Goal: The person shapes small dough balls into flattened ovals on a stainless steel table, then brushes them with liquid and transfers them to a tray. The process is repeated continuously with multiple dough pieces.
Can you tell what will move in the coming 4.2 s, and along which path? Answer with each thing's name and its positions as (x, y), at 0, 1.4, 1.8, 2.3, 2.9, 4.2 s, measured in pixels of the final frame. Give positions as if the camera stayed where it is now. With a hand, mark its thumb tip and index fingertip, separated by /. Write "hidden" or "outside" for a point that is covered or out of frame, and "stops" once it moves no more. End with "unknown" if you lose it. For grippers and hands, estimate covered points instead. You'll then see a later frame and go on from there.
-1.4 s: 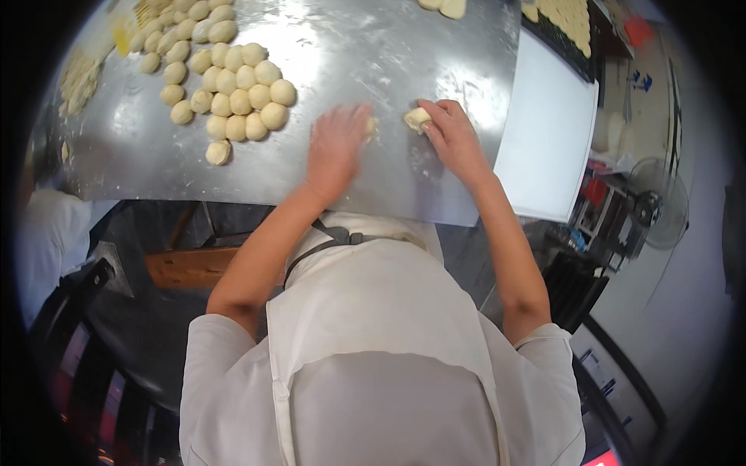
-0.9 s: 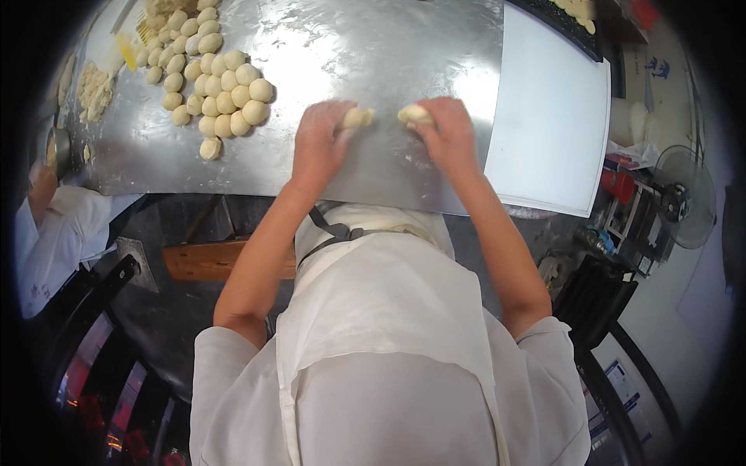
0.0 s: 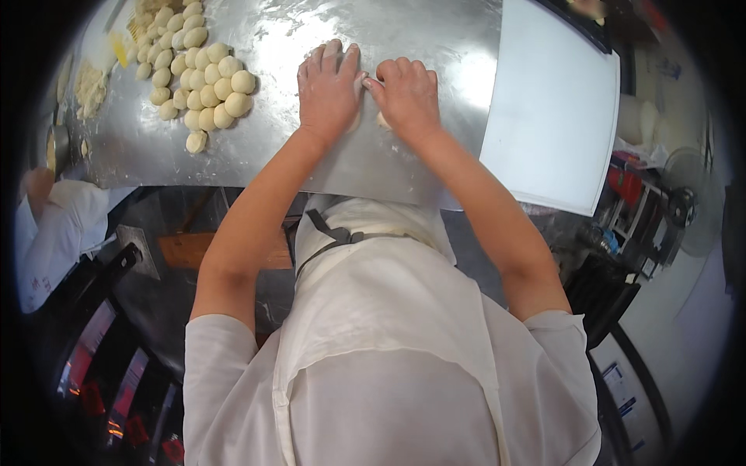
pale dough piece: (352, 121) hidden (333, 120) (341, 127) (333, 107) (337, 118)
pale dough piece: (384, 120) (400, 130) (403, 130) (383, 127) (395, 105) outside
left hand: (356, 74)/(352, 46) (358, 113)/(343, 76) (332, 91)/(328, 63) (357, 75)/(352, 47) (329, 124)/(331, 109) (327, 123)/(327, 94)
right hand: (369, 83)/(384, 78) (404, 98)/(420, 79) (412, 94)/(421, 79) (373, 83)/(391, 55) (394, 130)/(397, 116) (389, 90)/(401, 76)

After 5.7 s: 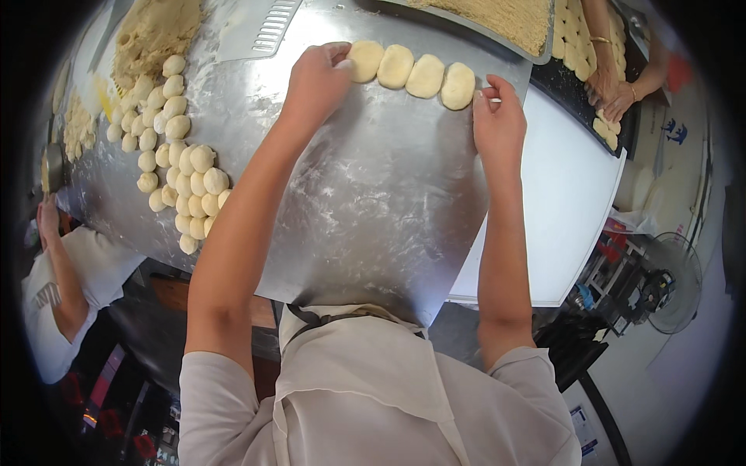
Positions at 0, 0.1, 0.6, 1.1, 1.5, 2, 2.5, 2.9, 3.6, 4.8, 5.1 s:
pale dough piece: (365, 61) (364, 61) (339, 172) (339, 171) (348, 172) (346, 175) (334, 89) (362, 58) stops
pale dough piece: (225, 223) (225, 223) (225, 223) (225, 223) (225, 223) (225, 223) (225, 223) (225, 223) (225, 223) (299, 231) (303, 220)
pale dough piece: (224, 199) (224, 199) (224, 199) (224, 199) (224, 199) (224, 199) (224, 199) (224, 199) (224, 199) (355, 244) (355, 241)
left hand: (349, 64)/(341, 47) (356, 59)/(343, 49) (313, 180)/(308, 167) (286, 208)/(291, 192) (276, 213)/(281, 202) (285, 226)/(287, 214) (317, 137)/(302, 102) (349, 66)/(338, 38) (254, 231)/(239, 208) (305, 237)/(298, 213) (307, 226)/(304, 204)
right hand: (482, 95)/(484, 81) (483, 90)/(489, 73) (340, 182)/(349, 134) (336, 182)/(347, 150) (346, 189)/(363, 151) (335, 141)/(347, 124) (337, 82)/(352, 66) (387, 163)/(385, 148) (279, 181)/(284, 160) (364, 235)/(366, 216) (362, 235)/(364, 218)

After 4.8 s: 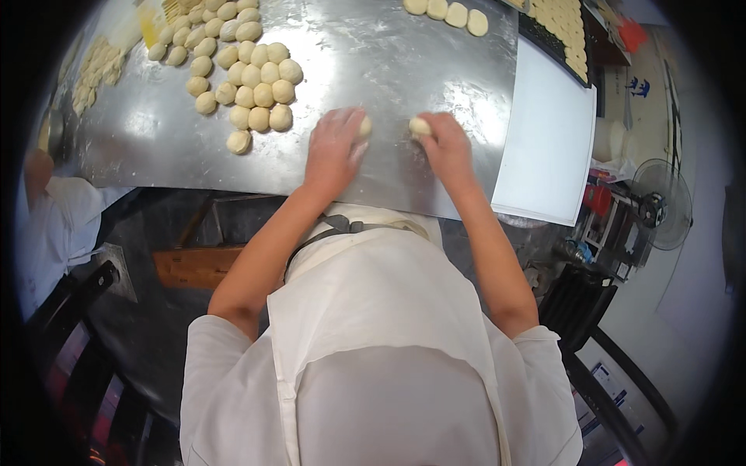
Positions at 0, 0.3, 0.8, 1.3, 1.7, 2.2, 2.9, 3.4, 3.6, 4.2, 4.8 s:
pale dough piece: (362, 125) (362, 122) (374, 142) (375, 144) (376, 146) (382, 126) (367, 137) (376, 152) (368, 139) (358, 18) (377, 3)
pale dough piece: (420, 126) (415, 130) (429, 142) (429, 144) (429, 145) (433, 148) (434, 153) (415, 158) (433, 153) (505, 62) (493, 35)
left hand: (362, 140)/(363, 107) (362, 132)/(362, 107) (375, 154)/(368, 123) (383, 103)/(380, 80) (362, 135)/(359, 119) (365, 145)/(371, 120) (373, 137)/(371, 100) (389, 110)/(392, 86) (358, 102)/(355, 83) (345, 33)/(344, 20) (357, 4)/outside
right hand: (418, 133)/(420, 113) (412, 139)/(415, 120) (422, 154)/(427, 126) (394, 114)/(405, 109) (429, 140)/(441, 131) (433, 158)/(442, 138) (435, 147)/(445, 134) (414, 118)/(424, 119) (432, 137)/(441, 136) (500, 67)/(507, 61) (501, 50)/(498, 34)

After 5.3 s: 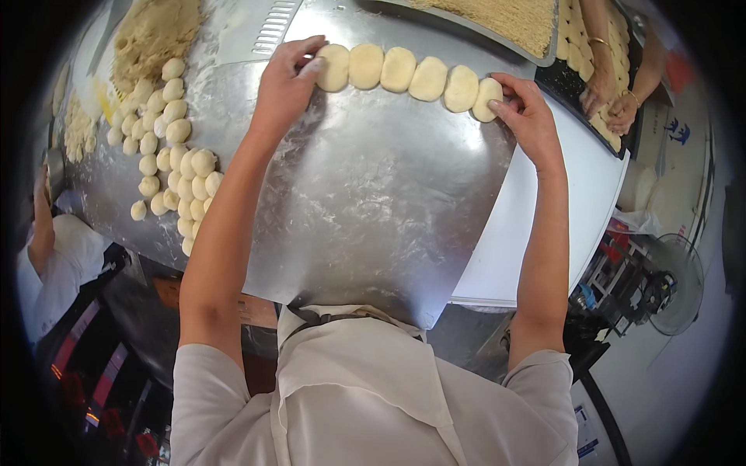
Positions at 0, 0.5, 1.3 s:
round dough ball: (214, 183) (214, 183) (235, 178)
round dough ball: (203, 162) (203, 162) (248, 146)
left hand: (318, 61)/(321, 36) (294, 169)/(279, 134) (253, 179)/(240, 155)
right hand: (491, 105)/(497, 77) (510, 103)/(524, 78) (264, 130)/(270, 109)

